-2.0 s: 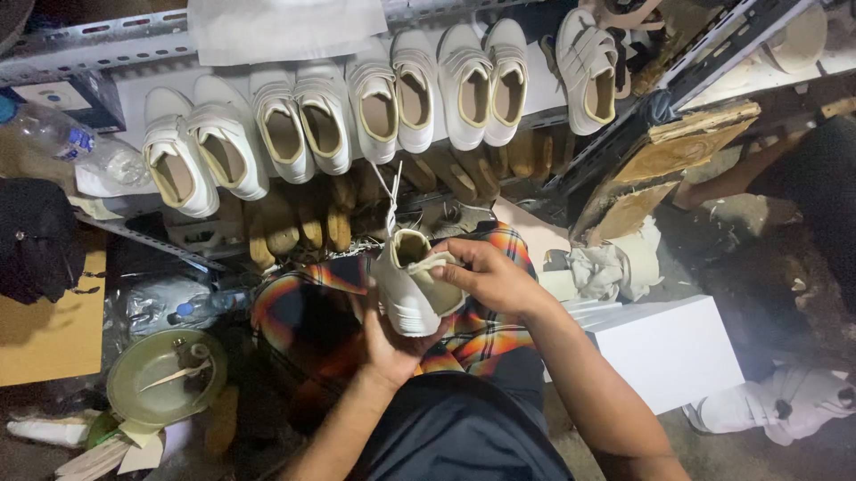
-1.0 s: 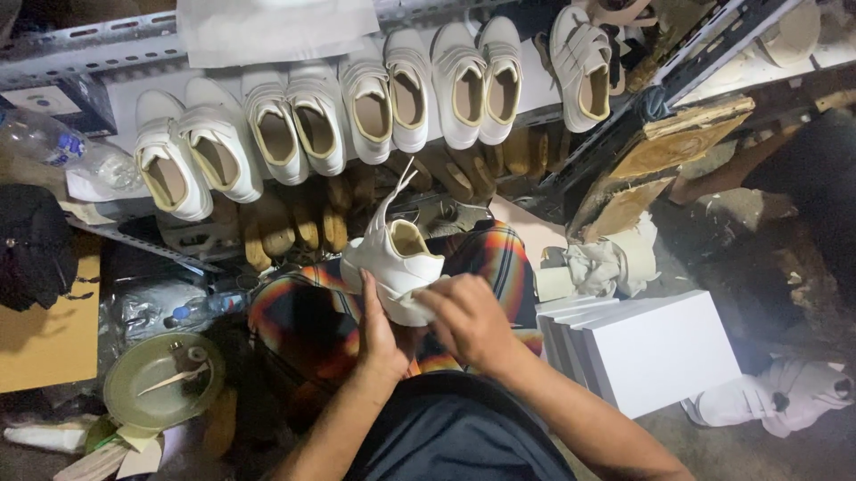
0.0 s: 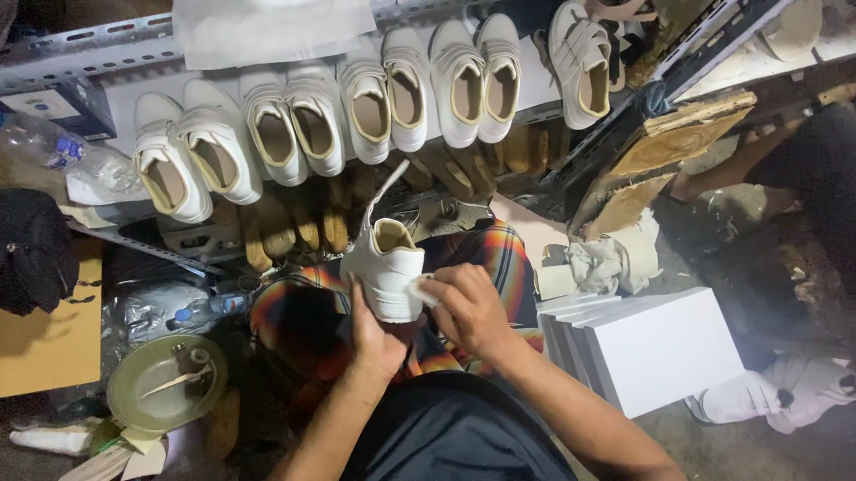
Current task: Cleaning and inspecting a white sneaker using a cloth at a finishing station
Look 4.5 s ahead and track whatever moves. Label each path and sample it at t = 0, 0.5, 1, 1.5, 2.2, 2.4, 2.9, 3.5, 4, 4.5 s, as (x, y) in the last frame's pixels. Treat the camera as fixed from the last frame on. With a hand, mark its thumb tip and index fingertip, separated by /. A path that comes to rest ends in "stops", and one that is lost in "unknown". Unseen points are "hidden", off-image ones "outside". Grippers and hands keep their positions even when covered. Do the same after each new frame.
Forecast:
small beige cloth: (423, 289) (429, 290) (426, 306) (418, 300) (405, 296) (413, 295) (408, 291) (419, 295) stops
left hand: (351, 267)/(397, 266) (358, 269)/(402, 269) (356, 278)/(397, 277) (368, 271)/(408, 272) (372, 260)/(418, 266) (368, 269)/(411, 277) (352, 264)/(397, 266) (362, 265)/(407, 271) (371, 270)/(412, 279) (371, 272)/(412, 280)
right hand: (434, 303)/(420, 283) (441, 298)/(428, 280) (438, 309)/(425, 294) (428, 303)/(424, 296) (410, 303)/(405, 292) (422, 303)/(415, 292) (417, 296)/(414, 288) (424, 302)/(417, 290) (418, 302)/(413, 250) (415, 307)/(404, 252)

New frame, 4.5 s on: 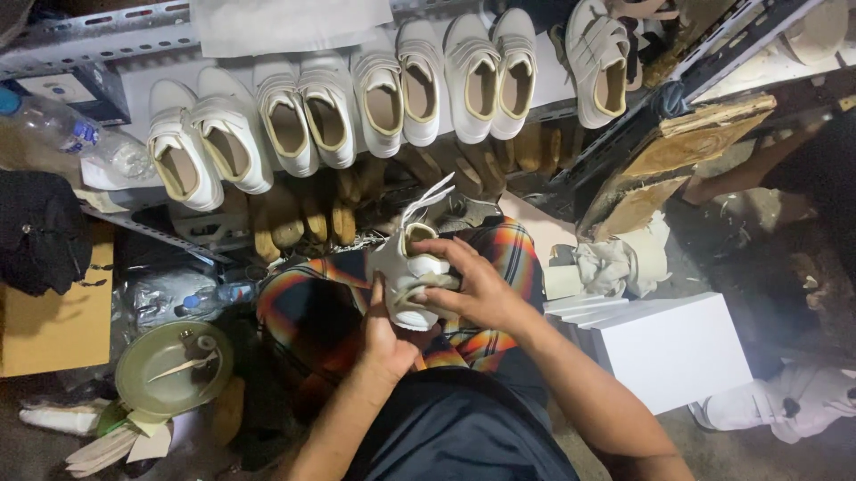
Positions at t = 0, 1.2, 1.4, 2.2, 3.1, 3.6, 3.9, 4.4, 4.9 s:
white sneaker with open straps: (405, 273) (404, 273) (409, 271) (406, 274) (391, 269) (384, 265) (382, 265) (391, 268) (408, 278)
small beige cloth: (428, 287) (426, 285) (432, 287) (463, 286) (444, 288) (427, 280) (428, 281) (437, 287) (442, 294)
left hand: (378, 265)/(419, 274) (372, 268)/(414, 277) (376, 264)/(420, 274) (377, 261)/(421, 277) (372, 254)/(381, 258) (379, 258)/(372, 262) (377, 269)/(372, 266) (375, 256)/(395, 249) (382, 262)/(422, 279)
right hand: (423, 301)/(413, 245) (411, 298)/(410, 237) (423, 300)/(443, 226) (465, 286)/(463, 280) (439, 289)/(427, 240) (426, 280)/(422, 240) (426, 283)/(422, 243) (434, 289)/(420, 234) (438, 303)/(422, 251)

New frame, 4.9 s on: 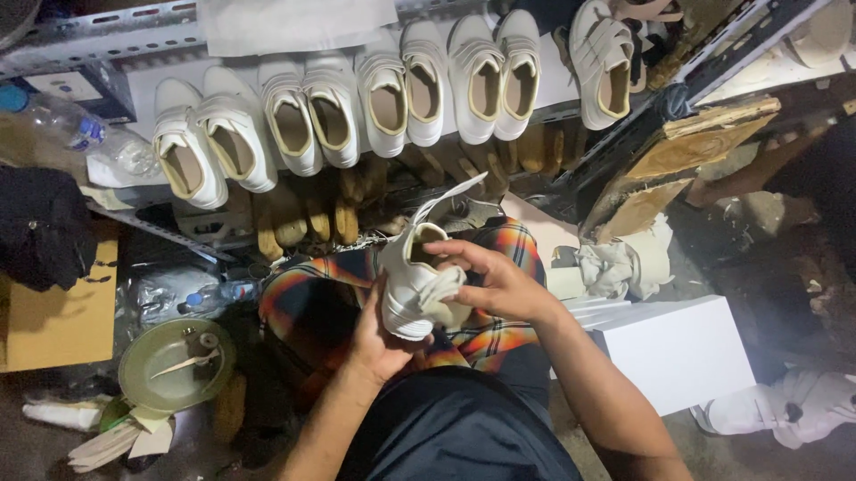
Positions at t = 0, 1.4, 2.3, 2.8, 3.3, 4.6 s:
small beige cloth: (444, 294) (437, 291) (459, 267) (449, 278) (438, 272) (441, 263)
left hand: (385, 262)/(425, 278) (387, 279)/(423, 291) (381, 271)/(425, 287) (377, 265)/(423, 277) (383, 262)/(418, 272) (378, 267)/(419, 281)
right hand: (441, 303)/(425, 250) (436, 295)/(433, 282) (460, 266)/(452, 251) (453, 281)/(449, 263) (454, 281)/(435, 265) (433, 269)/(438, 259)

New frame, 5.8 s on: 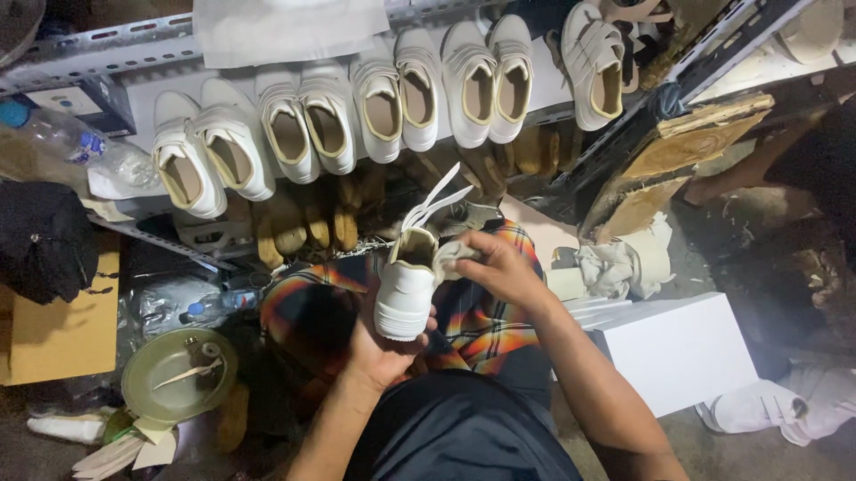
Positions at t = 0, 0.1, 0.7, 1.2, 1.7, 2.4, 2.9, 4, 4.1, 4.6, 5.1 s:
white sneaker with open straps: (407, 283) (406, 282) (406, 286) (408, 284) (413, 281) (405, 284) (398, 272) (392, 286) (390, 288) (398, 285) (399, 294)
small beige cloth: (452, 259) (459, 261) (435, 280) (436, 280) (431, 283) (441, 271) (411, 284) (412, 267) (403, 279) (437, 253) (423, 273)
left hand: (374, 276)/(422, 290) (374, 273)/(427, 289) (377, 275)/(426, 288) (384, 278)/(425, 291) (386, 272)/(426, 286) (380, 287)/(426, 293) (376, 294)/(408, 287) (362, 295)/(396, 294) (361, 294)/(395, 293) (360, 298)/(395, 300) (364, 296)/(399, 300)
right hand: (446, 266)/(450, 256) (456, 266)/(459, 257) (433, 288)/(423, 258) (428, 294)/(417, 266) (420, 293)/(422, 278) (434, 277)/(444, 263) (417, 296)/(407, 279) (427, 279)/(414, 258) (416, 287)/(402, 270) (446, 263)/(441, 245) (438, 277)/(423, 266)

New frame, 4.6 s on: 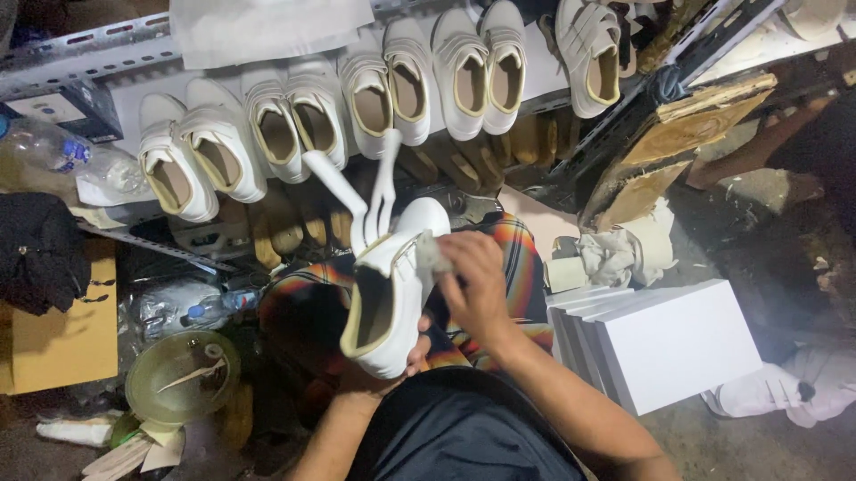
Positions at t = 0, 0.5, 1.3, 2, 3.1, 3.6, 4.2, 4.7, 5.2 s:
white sneaker with open straps: (395, 286) (396, 295) (396, 293) (395, 305) (385, 297) (384, 301) (390, 293) stops
small beige cloth: (429, 257) (415, 279) (406, 284) (445, 264) (438, 251) (436, 262) (423, 289) (396, 323) (392, 290)
left hand: (357, 300)/(392, 301) (361, 298)/(397, 301) (363, 300)/(400, 307) (367, 297)/(404, 309) (373, 295)/(410, 313) (374, 296)/(411, 317) (375, 300)/(411, 324) stops
right hand: (440, 267)/(434, 248) (431, 282)/(415, 271) (426, 292)/(410, 281) (463, 274)/(451, 263) (456, 258)/(447, 247) (457, 267)/(444, 255) (443, 287)/(429, 276) (409, 333)/(396, 318) (410, 296)/(398, 288)

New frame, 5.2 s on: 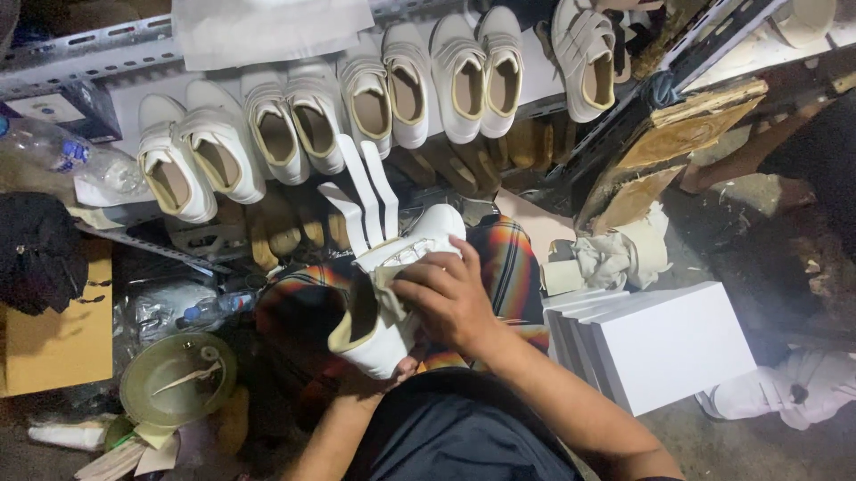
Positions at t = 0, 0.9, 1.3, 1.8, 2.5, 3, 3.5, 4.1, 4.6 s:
white sneaker with open straps: (391, 291) (398, 294) (412, 311) (421, 341) (426, 331) (418, 328) (426, 323) (433, 332) (447, 303)
small beige cloth: (389, 290) (448, 258) (445, 262) (459, 270) (477, 281) (444, 284) (438, 278) (438, 284) (516, 276)
left hand: (370, 300)/(405, 329) (389, 291)/(428, 331) (389, 298)/(427, 340) (402, 311)/(427, 337) (421, 307)/(427, 323) (391, 282)/(390, 262) (413, 304)/(418, 306) (453, 327)/(453, 328) (412, 279)/(437, 277)
right hand: (408, 296)/(395, 287) (466, 266)/(459, 254) (472, 266)/(457, 257) (453, 301)/(433, 289) (485, 278)/(475, 267) (448, 277)/(441, 277) (436, 271)/(433, 276) (440, 276)/(432, 274) (531, 288)/(523, 271)

